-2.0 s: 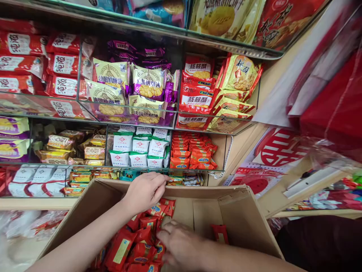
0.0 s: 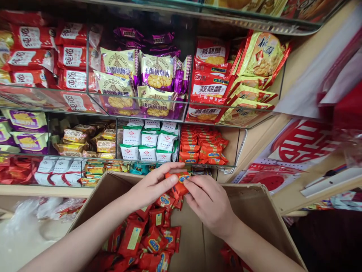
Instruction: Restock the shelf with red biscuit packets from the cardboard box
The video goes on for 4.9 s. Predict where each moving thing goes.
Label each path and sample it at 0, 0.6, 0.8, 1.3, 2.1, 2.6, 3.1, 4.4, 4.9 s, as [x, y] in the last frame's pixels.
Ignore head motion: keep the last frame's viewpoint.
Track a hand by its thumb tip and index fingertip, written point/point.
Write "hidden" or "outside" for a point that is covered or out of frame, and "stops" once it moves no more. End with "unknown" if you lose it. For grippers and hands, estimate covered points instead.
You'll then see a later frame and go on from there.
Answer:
red biscuit packet: [181, 182] [188, 182] [191, 184] [234, 151] [227, 151] [228, 152] [231, 155] stops
red biscuit packet: [170, 238] [170, 238] [170, 238] [170, 238] [170, 238] [170, 238] [169, 240] [185, 181] [196, 184]
left hand: [177, 177]/[184, 165] [186, 190]/[186, 168] [185, 188]/[186, 166] [170, 174]/[174, 167] [169, 175]/[175, 173] [169, 175]/[174, 173] [169, 176]/[174, 174] [184, 192]/[186, 175] [181, 183]/[183, 168]
right hand: [190, 194]/[181, 184] [190, 188]/[195, 178] [193, 192]/[193, 178] [232, 154]/[239, 150] [230, 155]/[236, 157] [225, 158]/[228, 160] [168, 264]/[166, 224] [188, 193]/[190, 179] [204, 184]/[203, 163]

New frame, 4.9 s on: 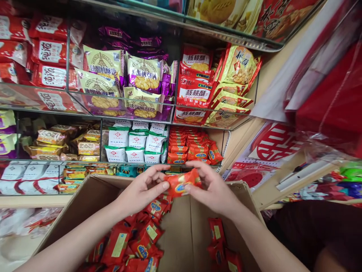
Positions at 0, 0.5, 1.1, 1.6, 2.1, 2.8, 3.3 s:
red biscuit packet: [182, 184] [217, 153] [212, 149] hidden hidden hidden hidden
red biscuit packet: [157, 207] [157, 207] [157, 207] [157, 207] [157, 207] [153, 209] [164, 193]
left hand: [169, 184]/[171, 170] [168, 187]/[172, 179] [166, 189]/[171, 183] [167, 188]/[171, 184] [166, 187]/[171, 183] [155, 168]/[157, 164] [161, 184]/[165, 173]
right hand: [191, 183]/[190, 164] [215, 154]/[221, 152] [211, 154]/[215, 156] [199, 159]/[197, 153] [200, 161]/[197, 150] [157, 224]/[159, 205] [159, 209]/[163, 190]

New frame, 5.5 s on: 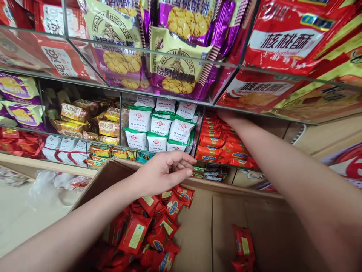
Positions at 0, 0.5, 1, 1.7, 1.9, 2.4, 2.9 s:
red biscuit packet: [244, 243] [244, 243] [244, 243] [244, 243] [253, 271] [213, 216] [215, 196]
left hand: [193, 173]/[197, 165] [193, 172]/[197, 166] [192, 173]/[196, 166] [198, 186]/[199, 176] [195, 185]/[196, 175] [199, 202]/[207, 179] [194, 183]/[206, 173]

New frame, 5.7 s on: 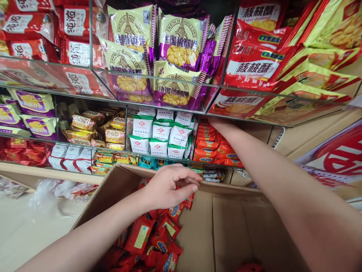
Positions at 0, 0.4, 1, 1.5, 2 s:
red biscuit packet: [186, 199] [186, 199] [186, 199] [180, 201] [203, 195]
left hand: [196, 188]/[202, 183] [196, 187]/[201, 183] [193, 180]/[195, 174] [192, 180]/[194, 176] [198, 192]/[199, 188]

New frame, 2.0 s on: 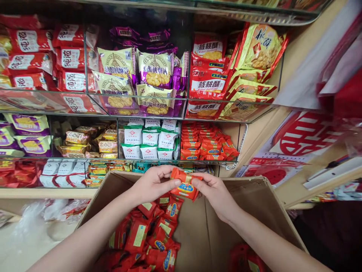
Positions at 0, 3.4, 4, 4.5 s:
red biscuit packet: [173, 209] [170, 211] [189, 181] [188, 185]
left hand: [182, 183]/[184, 181] [179, 180]/[182, 178] [182, 184]/[184, 174] [184, 185]/[185, 175]
right hand: [193, 178]/[188, 176] [167, 217]/[165, 201] [194, 172]/[191, 170] [192, 178]/[190, 169]

